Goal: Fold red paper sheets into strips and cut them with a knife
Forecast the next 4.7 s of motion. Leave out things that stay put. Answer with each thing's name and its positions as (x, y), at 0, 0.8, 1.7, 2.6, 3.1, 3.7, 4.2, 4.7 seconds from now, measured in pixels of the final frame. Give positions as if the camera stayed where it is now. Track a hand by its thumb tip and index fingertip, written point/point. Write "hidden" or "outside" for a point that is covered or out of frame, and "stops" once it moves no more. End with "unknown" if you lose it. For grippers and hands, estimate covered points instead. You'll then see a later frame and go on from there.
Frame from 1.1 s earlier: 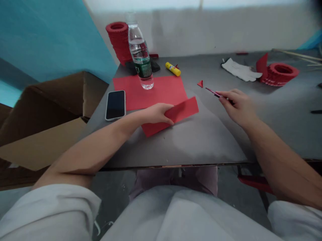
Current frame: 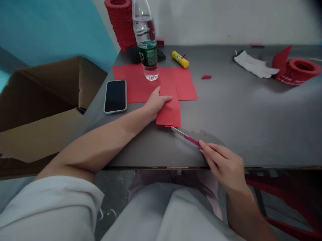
pink-handled knife: (190, 139) (184, 140) (185, 139) (200, 142) (199, 142) (200, 141) (200, 141) (197, 137)
folded red paper strip: (169, 102) (170, 103) (170, 104) (173, 113) (179, 112) (177, 115) stops
left hand: (172, 98)/(170, 87) (170, 97)/(169, 87) (171, 97)/(169, 87) (175, 103)/(164, 83) (183, 122)/(182, 105) stops
right hand: (207, 152)/(199, 141) (200, 153)/(193, 142) (199, 152)/(195, 143) (211, 154)/(207, 143) (211, 155)/(206, 144) (213, 155)/(206, 143) (216, 156)/(207, 145) (211, 149)/(202, 139)

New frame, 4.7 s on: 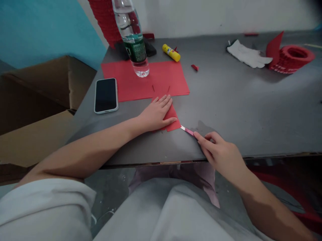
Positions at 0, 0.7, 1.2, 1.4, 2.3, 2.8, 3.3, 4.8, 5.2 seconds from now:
pink-handled knife: (190, 132) (191, 131) (194, 131) (191, 128) (194, 137) (191, 131) (192, 129) (190, 124) (195, 133)
folded red paper strip: (171, 112) (171, 113) (172, 113) (171, 113) (175, 122) (175, 122) hidden (175, 122) (179, 129)
left hand: (176, 120)/(173, 100) (178, 128)/(173, 100) (179, 129)/(172, 100) (178, 128)/(173, 100) (182, 140)/(178, 109) (182, 141)/(179, 110) unknown
right hand: (203, 143)/(194, 133) (206, 142)/(197, 133) (210, 141)/(199, 132) (207, 137)/(196, 129) (213, 148)/(200, 139) (207, 141)/(196, 132) (208, 139)/(197, 131) (204, 134)/(194, 126) (211, 144)/(201, 135)

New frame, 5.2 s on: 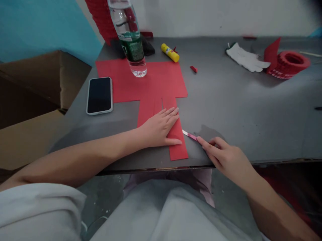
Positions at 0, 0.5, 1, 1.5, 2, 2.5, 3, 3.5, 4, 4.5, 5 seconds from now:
pink-handled knife: (192, 137) (190, 133) (188, 126) (191, 133) (191, 132) (189, 127) (190, 126) (192, 124) (190, 119) (192, 120) (189, 115)
left hand: (180, 144)/(178, 117) (180, 144)/(178, 117) (181, 144)/(178, 116) (181, 148)/(179, 124) (180, 152)/(178, 122) (180, 152)/(178, 119) (180, 152)/(177, 121) (180, 151)/(178, 121) (180, 152)/(177, 122) (176, 135)/(176, 118) (176, 135)/(176, 119)
right hand: (209, 149)/(199, 139) (205, 145)/(195, 135) (201, 136)/(192, 127) (205, 145)/(196, 134) (205, 144)/(195, 133) (202, 137)/(193, 128) (204, 137)/(194, 127) (206, 134)/(197, 125) (202, 128)/(194, 120) (206, 129)/(196, 121) (201, 122)/(192, 115)

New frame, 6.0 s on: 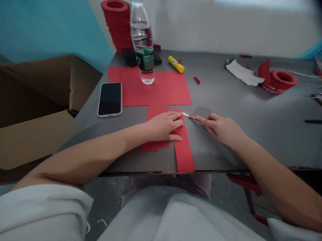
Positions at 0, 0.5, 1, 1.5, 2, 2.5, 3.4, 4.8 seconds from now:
pink-handled knife: (194, 117) (195, 118) (195, 114) (211, 106) (211, 103) (217, 102) (216, 104) (208, 107)
folded red paper strip: (183, 143) (183, 142) (183, 142) (185, 136) (184, 135) (184, 135) (184, 135) (177, 144)
stack of red paper strips: (157, 114) (157, 114) (157, 114) (157, 114) (154, 129) (160, 132) (161, 131) (175, 143)
left hand: (181, 140)/(181, 125) (181, 140)/(181, 125) (181, 140)/(181, 124) (173, 116)/(170, 107) (145, 128)/(161, 117) (153, 131)/(159, 120) (153, 132)/(158, 123) (174, 148)/(174, 141)
right hand: (204, 125)/(196, 118) (208, 127)/(199, 120) (205, 122)/(200, 114) (217, 111)/(218, 116) (217, 108)/(224, 118) (222, 109)/(217, 106) (221, 112)/(216, 103) (214, 113)/(210, 107)

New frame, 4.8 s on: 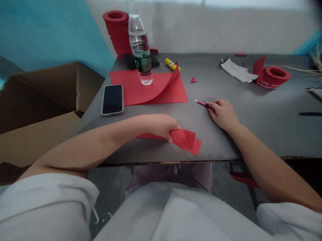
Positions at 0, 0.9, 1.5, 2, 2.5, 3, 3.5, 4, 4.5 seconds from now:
folded red paper strip: (174, 138) (159, 109) (162, 111) (161, 105) (160, 103) (159, 105) stops
stack of red paper strips: (171, 136) (159, 109) (162, 111) (161, 105) (160, 103) (159, 105) stops
left hand: (171, 141)/(171, 136) (158, 112)/(159, 102) (148, 110)/(146, 96) (142, 109)/(143, 93) (141, 110)/(143, 94) (141, 109)/(143, 99) (139, 108)/(142, 96) (140, 109)/(143, 97) (139, 106)/(148, 102)
right hand: (209, 109)/(206, 104) (171, 109)/(170, 107) (177, 105)/(176, 101) (181, 102)/(179, 98) (177, 105)/(176, 98) (177, 105)/(176, 93) (175, 108)/(173, 102) stops

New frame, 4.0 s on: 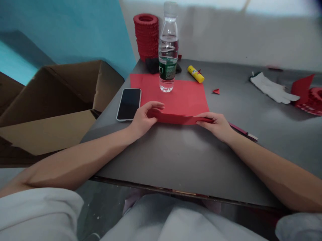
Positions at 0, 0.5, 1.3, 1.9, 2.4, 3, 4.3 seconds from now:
folded red paper strip: (177, 118) (179, 119) (179, 118) (179, 117) (193, 102) (202, 101) (202, 100)
stack of red paper strips: (177, 118) (179, 119) (179, 118) (179, 117) (193, 102) (202, 101) (202, 100)
left hand: (158, 119)/(163, 107) (157, 116)/(168, 114) (156, 115)/(168, 110) (159, 117)/(167, 106) (199, 111)/(202, 106) (206, 121)/(203, 118) (193, 121)/(201, 121)
right hand: (196, 123)/(194, 119) (195, 122)/(193, 118) (196, 122)/(192, 119) (198, 121)/(193, 118) (225, 82)/(222, 70) (208, 71)/(199, 69) (206, 80)/(197, 76)

